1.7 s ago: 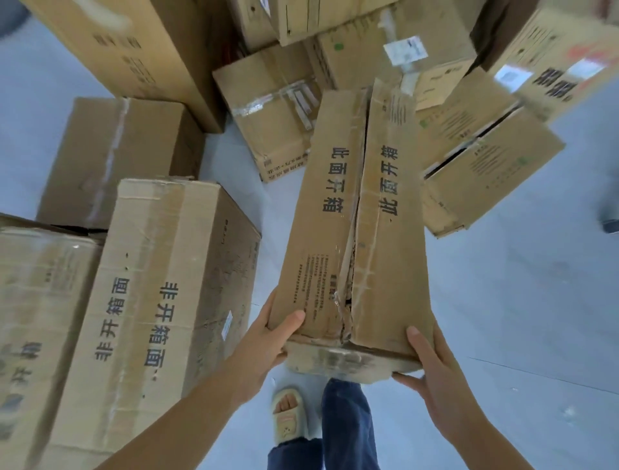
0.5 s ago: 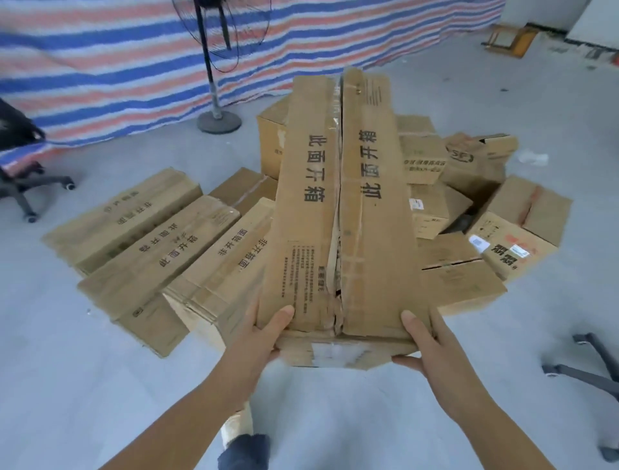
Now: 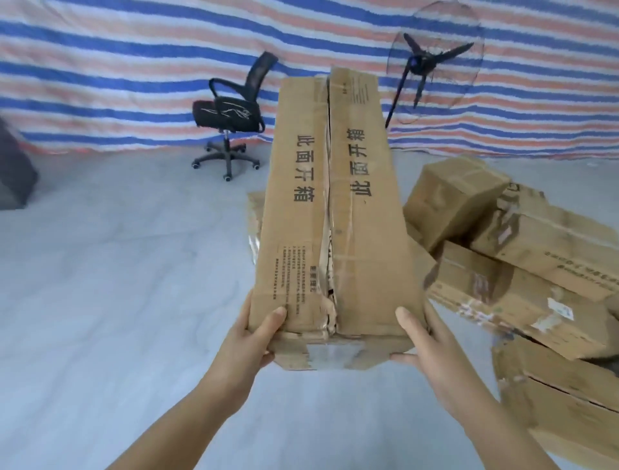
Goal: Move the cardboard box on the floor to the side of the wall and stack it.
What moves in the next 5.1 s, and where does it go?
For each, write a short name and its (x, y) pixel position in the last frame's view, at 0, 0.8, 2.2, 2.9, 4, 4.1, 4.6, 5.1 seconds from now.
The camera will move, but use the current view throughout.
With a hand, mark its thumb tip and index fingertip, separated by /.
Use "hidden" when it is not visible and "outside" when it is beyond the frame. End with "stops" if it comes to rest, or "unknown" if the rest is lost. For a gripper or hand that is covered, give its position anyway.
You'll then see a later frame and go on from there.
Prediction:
long cardboard box with torn seam: (331, 215) outside hidden hidden hidden hidden hidden hidden
left hand: (294, 308)/(290, 285) outside unknown
right hand: (404, 306)/(410, 277) outside unknown

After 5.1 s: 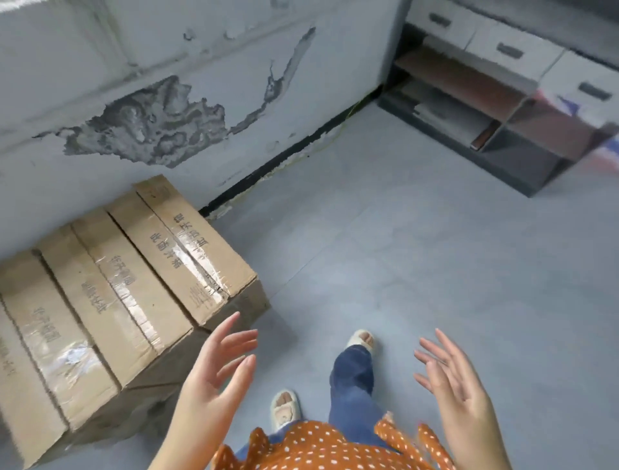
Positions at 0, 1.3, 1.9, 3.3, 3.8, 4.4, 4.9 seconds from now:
left hand: (264, 370)/(249, 314) outside outside outside outside outside unknown
right hand: (441, 376)/(428, 329) outside unknown

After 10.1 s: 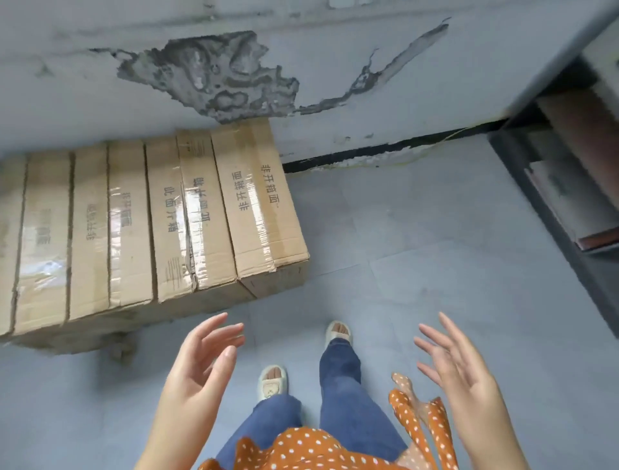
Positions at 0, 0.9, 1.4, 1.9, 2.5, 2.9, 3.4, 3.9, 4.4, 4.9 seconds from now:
left hand: (245, 353)/(238, 318) outside unknown

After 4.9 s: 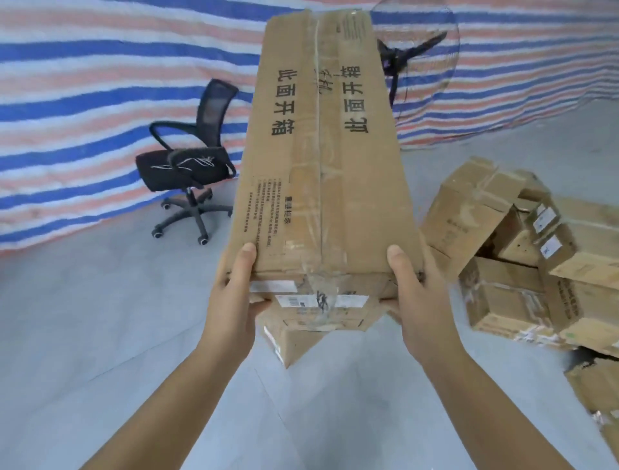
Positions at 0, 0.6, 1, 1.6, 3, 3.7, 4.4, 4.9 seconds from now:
long cardboard box with handwriting and white labels: (321, 170) outside hidden hidden hidden hidden hidden hidden

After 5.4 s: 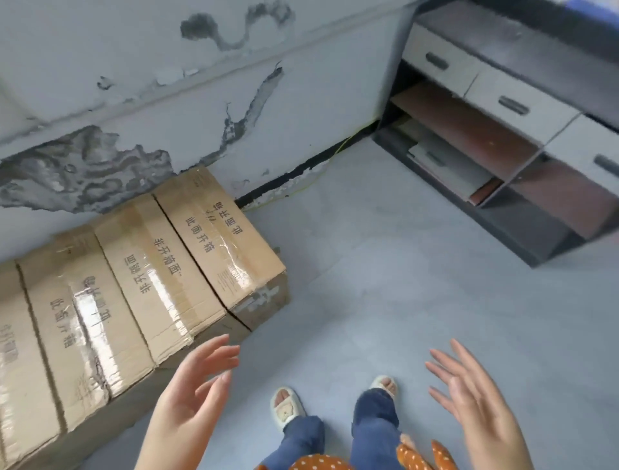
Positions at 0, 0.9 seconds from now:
left hand: (232, 374)/(235, 338) outside

